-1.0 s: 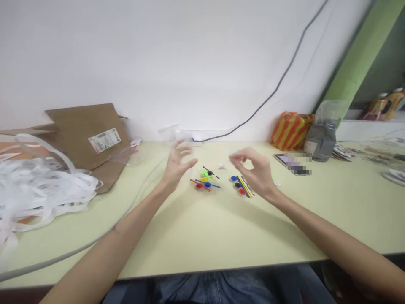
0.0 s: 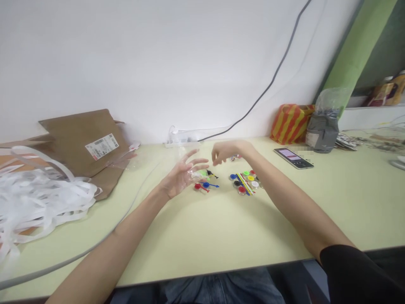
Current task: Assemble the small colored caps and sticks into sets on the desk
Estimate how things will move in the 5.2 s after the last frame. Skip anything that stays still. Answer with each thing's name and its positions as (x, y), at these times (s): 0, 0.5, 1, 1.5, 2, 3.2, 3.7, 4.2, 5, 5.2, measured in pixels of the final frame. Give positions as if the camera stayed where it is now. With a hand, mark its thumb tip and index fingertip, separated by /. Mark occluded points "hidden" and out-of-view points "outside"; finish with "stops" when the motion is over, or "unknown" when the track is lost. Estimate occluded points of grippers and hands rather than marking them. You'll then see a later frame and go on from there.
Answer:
clear plastic bag: (184, 167) (186, 171) (191, 178) (194, 179) (196, 174) (180, 157) (187, 158) (188, 164) (193, 175) (192, 172)
white cap with stick: (190, 174) (191, 177) (197, 188) (200, 190) (200, 184) (188, 168) (192, 173) (193, 175) hidden hidden
black cap with stick: (209, 172) (210, 163) (207, 131) (202, 128) (203, 178) (190, 164) (195, 169) (196, 171) (201, 179) (200, 177)
green cap with stick: (204, 174) (204, 174) (204, 174) (204, 174) (204, 174) (204, 174) (205, 174) (208, 164) (203, 170) (201, 172)
left hand: (194, 164)/(200, 150) (193, 165)/(202, 151) (200, 178)/(213, 161) (203, 181)/(215, 162) (200, 173)/(210, 157) (191, 159)/(190, 150) (196, 164)/(197, 152) (198, 165)/(201, 154) (202, 172)/(208, 159) (201, 169)/(206, 157)
right hand: (214, 164)/(217, 162) (218, 159)/(220, 159) (208, 112)/(210, 119) (204, 108)/(206, 113) (203, 129)/(200, 131) (206, 167)/(206, 167) (204, 168)/(203, 170) (207, 156)/(204, 156) (187, 131)/(192, 133) (196, 124)/(195, 128)

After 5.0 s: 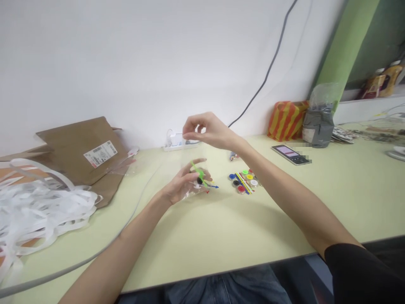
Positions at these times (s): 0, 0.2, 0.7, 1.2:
clear plastic bag: (192, 177) (191, 174) (185, 167) (187, 160)
black cap with stick: (199, 181) (198, 179) (193, 175) (193, 168)
green cap with stick: (200, 172) (199, 174) (195, 171) (194, 163)
left hand: (201, 174)/(207, 161) (199, 171)/(205, 159) (193, 164)/(198, 158) (198, 168)/(198, 153)
right hand: (183, 135)/(188, 136) (192, 127)/(192, 130) (208, 179)/(208, 177) (210, 178)/(207, 175)

